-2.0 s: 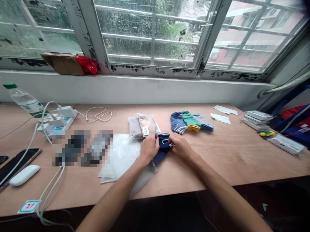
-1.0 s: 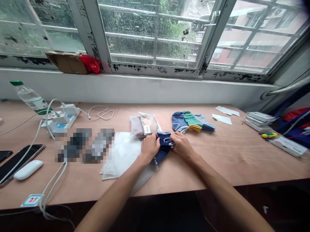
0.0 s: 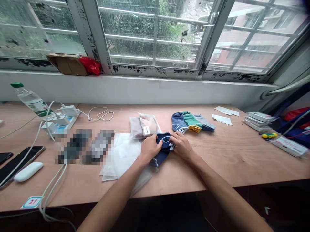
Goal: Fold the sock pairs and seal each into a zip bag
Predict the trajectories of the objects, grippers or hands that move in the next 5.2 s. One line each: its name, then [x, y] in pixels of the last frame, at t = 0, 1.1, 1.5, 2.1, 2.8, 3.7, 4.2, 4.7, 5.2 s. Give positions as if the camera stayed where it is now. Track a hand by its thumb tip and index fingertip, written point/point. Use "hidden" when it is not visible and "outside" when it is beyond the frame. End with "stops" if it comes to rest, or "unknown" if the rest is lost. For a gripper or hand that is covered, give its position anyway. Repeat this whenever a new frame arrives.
navy socks with white trim: [164, 147] [163, 149] [163, 148] [164, 152] [164, 153] [165, 138] [163, 140] [169, 133] [171, 134]
frosted zip bag: [144, 174] [144, 174] [144, 174] [144, 174] [144, 174] [139, 173] [137, 173] [145, 134] [153, 131]
left hand: [161, 140]/[158, 139] [161, 137]/[162, 138] [159, 140]/[155, 141] [167, 139]/[164, 144] [168, 143]/[166, 135] unknown
right hand: [173, 142]/[170, 145] [175, 143]/[167, 139] [173, 144]/[168, 144] [174, 145]/[166, 134] [173, 147]/[168, 131] [167, 136]/[165, 133] [166, 141]/[164, 137] [173, 132]/[169, 129] [169, 136]/[167, 130]

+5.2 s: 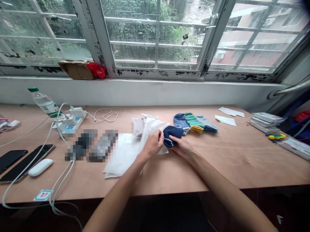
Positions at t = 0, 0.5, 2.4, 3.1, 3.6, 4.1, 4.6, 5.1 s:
navy socks with white trim: [172, 135] [174, 131] hidden [167, 136] [167, 138] [166, 142] [166, 141] [162, 132]
frosted zip bag: [155, 131] [153, 130] [158, 134] [165, 136] [162, 134] [159, 141] [159, 140] [157, 130]
left hand: [163, 134]/[163, 140] [167, 137]/[165, 140] [174, 143]/[173, 146] [166, 147]/[174, 140] [162, 136]/[165, 132] [160, 135]/[162, 138] [155, 129]/[156, 134] [141, 117]/[144, 122]

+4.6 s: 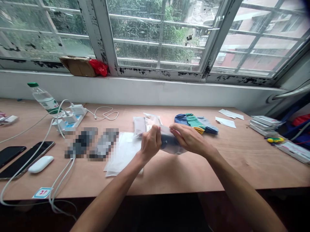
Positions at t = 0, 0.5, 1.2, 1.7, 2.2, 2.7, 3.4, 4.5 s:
navy socks with white trim: [169, 141] [165, 132] [179, 128] [162, 130] [160, 123] stops
blue striped socks: [181, 120] [181, 120] [181, 120] [181, 120] [181, 120] [179, 122] [173, 130] [161, 154]
frosted zip bag: [169, 140] [165, 130] [178, 128] [163, 130] [160, 123] stops
left hand: [158, 129]/[159, 134] [144, 116]/[147, 121] [145, 127]/[143, 127] [143, 152]/[142, 154] [147, 143]/[147, 144] [152, 140]/[151, 141] [169, 134]/[164, 120] [165, 143]/[166, 144]
right hand: [173, 132]/[169, 133] [176, 136]/[173, 134] [184, 114]/[185, 116] [159, 126]/[160, 121] [155, 136]/[153, 126] [179, 133]/[179, 125] [179, 128]/[179, 127] [171, 144]/[169, 142]

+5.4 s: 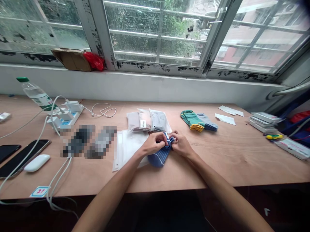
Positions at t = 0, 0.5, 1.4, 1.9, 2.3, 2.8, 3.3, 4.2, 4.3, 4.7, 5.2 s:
left hand: [165, 143]/[167, 143] [160, 136]/[158, 136] [159, 137]/[158, 137] [166, 135]/[165, 136] [160, 135]/[159, 136] [156, 137]/[156, 136] [156, 136]/[157, 133] [156, 137]/[153, 130] [157, 137]/[155, 129] [161, 136]/[160, 128] [167, 135]/[159, 127]
right hand: [174, 143]/[168, 140] [173, 143]/[169, 143] [174, 145]/[170, 143] [173, 144]/[167, 133] [174, 147]/[168, 142] [173, 147]/[168, 142] stops

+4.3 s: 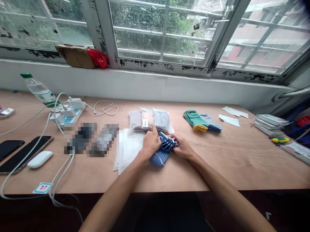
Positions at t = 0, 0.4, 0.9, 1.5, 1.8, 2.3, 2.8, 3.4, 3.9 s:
blue striped socks: [163, 151] [164, 153] [164, 153] [168, 141] [170, 136] [168, 137] [179, 130] [177, 130] [172, 132]
frosted zip bag: [135, 147] [135, 147] [135, 147] [135, 147] [139, 151] [137, 154] [156, 132] [155, 131] [152, 133]
left hand: [159, 137]/[158, 129] [164, 136]/[163, 127] [170, 135]/[162, 127] [169, 128]/[165, 126] [155, 139]/[149, 143] [146, 130]/[140, 137] [168, 135]/[168, 141] [170, 135]/[167, 140] [168, 135]/[165, 140]
right hand: [175, 147]/[168, 142] [174, 148]/[167, 141] [173, 148]/[169, 140] [167, 140]/[163, 134] [168, 138]/[166, 132] [169, 139]/[165, 134] [181, 129]/[178, 126] [170, 136]/[170, 132] [164, 142]/[163, 138]

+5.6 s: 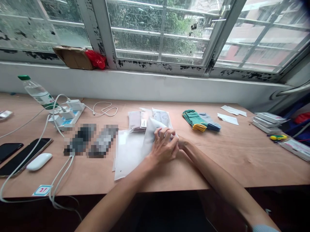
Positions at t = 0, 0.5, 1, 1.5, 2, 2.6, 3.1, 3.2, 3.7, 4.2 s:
blue striped socks: hidden [165, 136] [169, 139] [165, 138] [163, 132] [164, 133] [164, 124] [165, 124] hidden hidden
frosted zip bag: [156, 133] [164, 136] [168, 137] [163, 135] [162, 132] [162, 132] [162, 125] [162, 125] [163, 125] [169, 127]
left hand: [176, 144]/[178, 141] [168, 131]/[164, 123] [166, 130]/[159, 123] [160, 129]/[154, 120] [157, 130]/[151, 122] [157, 129]/[157, 125] [163, 135]/[168, 134] [163, 135]/[169, 135] [167, 134]/[173, 134] [166, 135]/[172, 136]

